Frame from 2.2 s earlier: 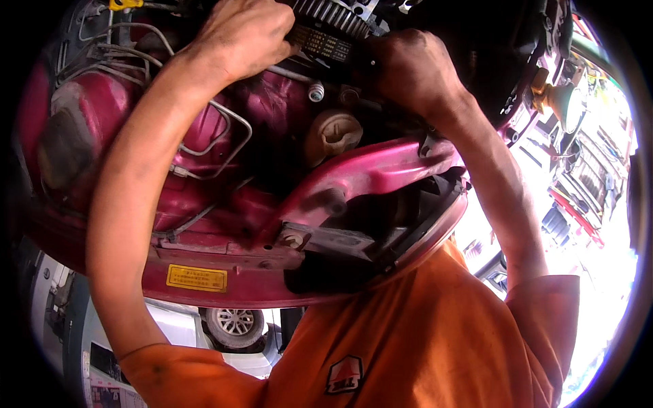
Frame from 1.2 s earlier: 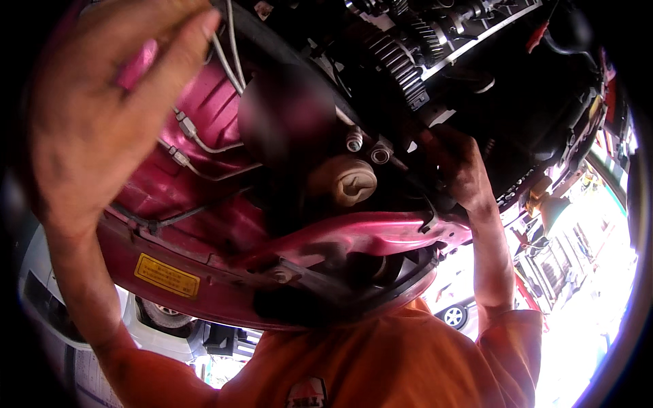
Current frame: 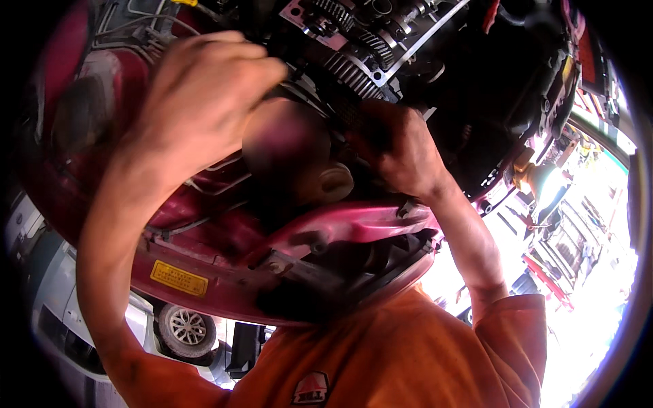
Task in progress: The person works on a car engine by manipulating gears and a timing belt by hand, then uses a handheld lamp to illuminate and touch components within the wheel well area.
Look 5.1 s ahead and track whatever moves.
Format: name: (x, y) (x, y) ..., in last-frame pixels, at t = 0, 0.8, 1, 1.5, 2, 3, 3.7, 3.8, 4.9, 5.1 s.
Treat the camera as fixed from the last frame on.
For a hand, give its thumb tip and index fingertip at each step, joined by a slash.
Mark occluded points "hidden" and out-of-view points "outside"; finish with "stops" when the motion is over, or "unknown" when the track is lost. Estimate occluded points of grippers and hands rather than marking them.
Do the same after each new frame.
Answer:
black timing belt with yellow lettering: (337, 94) (336, 96) (322, 91) (330, 75) (331, 73) (352, 92) (362, 100) (363, 103) (349, 94) (338, 91)
left hand: (267, 106)/(267, 76) (296, 86)/(295, 87) (283, 77)/(280, 77) (288, 52)/(284, 54) (294, 60)/(291, 59) (331, 64)/(322, 69) (332, 86)/(320, 89) (333, 87)/(322, 90) (309, 77)/(312, 78) (296, 80)/(299, 77)
right hand: (356, 135)/(358, 123) (345, 124)/(351, 98) (347, 120)/(355, 108) (334, 99)/(341, 77) (337, 102)/(352, 84) (359, 103)/(380, 90) (368, 133)/(379, 107) (371, 134)/(381, 108) (361, 117)/(381, 107) (357, 114)/(377, 106)

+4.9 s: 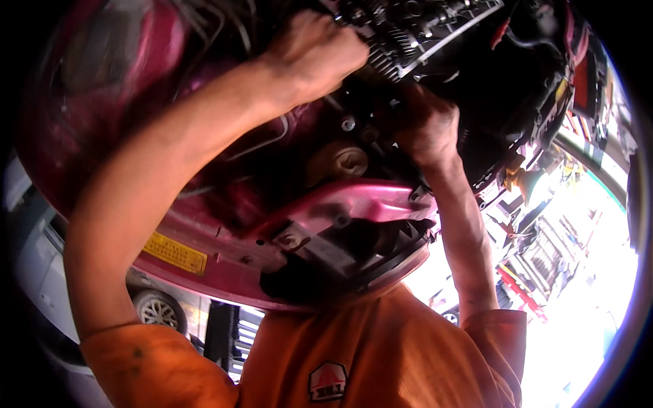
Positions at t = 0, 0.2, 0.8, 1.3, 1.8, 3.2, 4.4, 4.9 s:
black timing belt with yellow lettering: (371, 81) (361, 77) (340, 70) (339, 72) (339, 65) (359, 58) (376, 75) (380, 74)
left hand: (336, 59)/(340, 60) (322, 60)/(327, 57) (299, 74)/(316, 43) (294, 70)/(314, 39) (298, 58)/(312, 40) (319, 48)/(322, 49) (364, 31)/(364, 22) (361, 38)/(357, 27)
right hand: (378, 104)/(398, 98) (375, 101)/(396, 96) (378, 101)/(393, 100) (373, 98)/(385, 99) (364, 95)/(379, 93) (365, 83)/(386, 76) (375, 86)/(393, 69) (373, 93)/(408, 66)

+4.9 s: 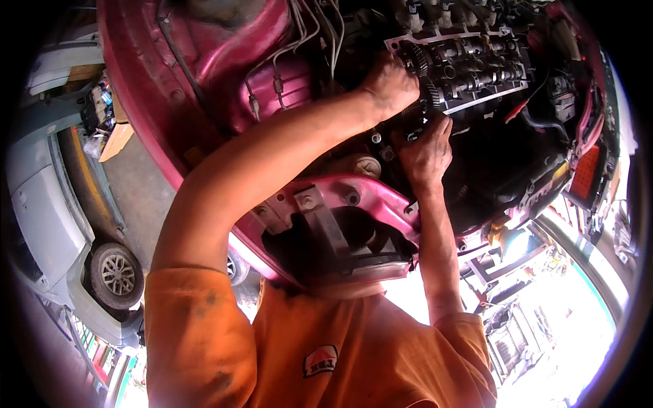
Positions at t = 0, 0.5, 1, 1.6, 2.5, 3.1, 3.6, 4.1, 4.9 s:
black timing belt with yellow lettering: (410, 116) (406, 108) (410, 116) (413, 118) (413, 112) (390, 104) (384, 97) (379, 93) (380, 90)
left hand: (405, 84)/(405, 75) (384, 87)/(401, 77) (384, 94)/(384, 90) (411, 82)/(404, 82) (389, 83)/(388, 84) (366, 82)/(367, 80) (358, 80)/(364, 76) (360, 85)/(358, 76) (360, 81)/(359, 80)
right hand: (400, 129)/(433, 115) (399, 132)/(416, 116) (404, 141)/(419, 130) (416, 138)/(426, 127) (414, 130)/(426, 121) (398, 131)/(410, 124) (394, 127)/(404, 127) (388, 126)/(399, 126) (391, 110)/(395, 91)

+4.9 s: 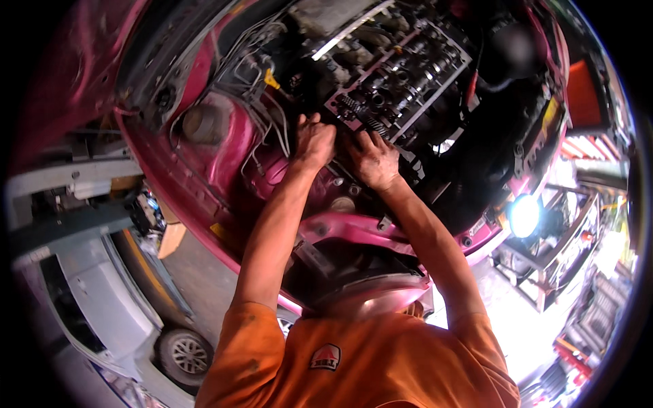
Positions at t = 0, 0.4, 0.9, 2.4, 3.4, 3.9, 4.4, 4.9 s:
black timing belt with yellow lettering: (342, 143) (343, 139) (341, 140) (340, 140) (339, 142) (347, 141) (358, 143) (366, 146)
left hand: (328, 142)/(327, 141) (328, 140)/(329, 139) (326, 141)/(325, 138) (326, 139)/(326, 139) (323, 140)/(324, 139) (328, 138)/(329, 140) (334, 133)/(336, 136) (340, 130)/(341, 132)
right hand: (352, 155)/(347, 139) (347, 149)/(345, 135) (350, 150)/(347, 140) (346, 152)/(345, 135) (343, 152)/(344, 141) (357, 154)/(359, 129) (372, 167)/(387, 144) (376, 170)/(390, 150)

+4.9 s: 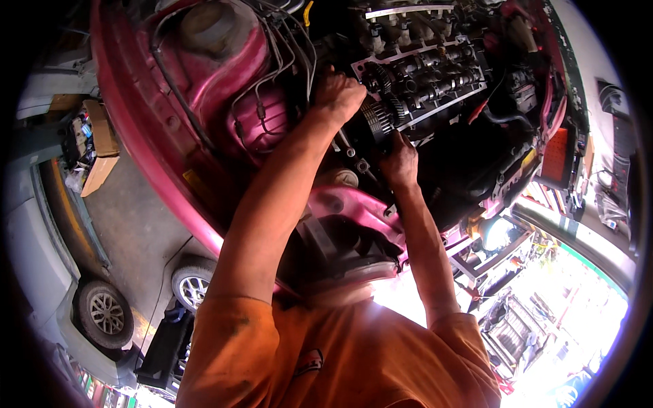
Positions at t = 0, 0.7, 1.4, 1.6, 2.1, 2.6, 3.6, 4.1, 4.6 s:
left hand: (349, 97)/(346, 99) (347, 96)/(347, 97) (341, 91)/(352, 92) (345, 96)/(357, 95) (349, 101)/(366, 102) (336, 90)/(355, 90) (348, 89)/(360, 94) (347, 91)/(361, 94) (349, 106)/(370, 96)

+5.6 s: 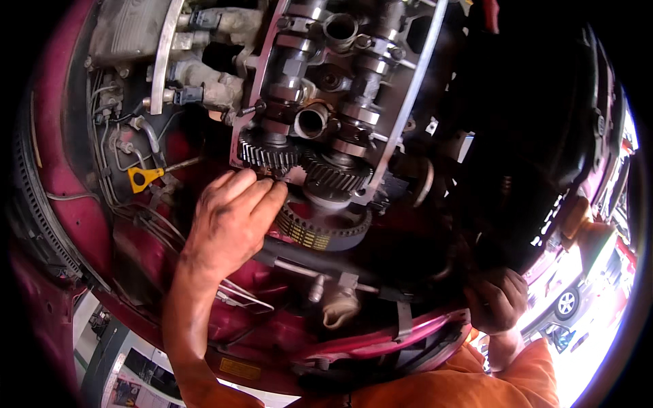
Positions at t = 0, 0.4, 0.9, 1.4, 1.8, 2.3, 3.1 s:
yellow handheld lamp: (590, 240) (590, 240) (590, 240) (590, 240) (596, 279) (331, 380) (289, 286)
left hand: (264, 210)/(281, 186) (269, 211)/(282, 187) (279, 203)/(281, 186) (261, 205)/(277, 184) outside (310, 399)/(336, 380) (281, 284)/(295, 289)
right hand: (471, 285)/(479, 279) (478, 283)/(483, 282) (482, 281)/(486, 280) (503, 328)/(534, 338) (585, 296)/(612, 249) (334, 402)/(318, 390) (282, 299)/(279, 296)

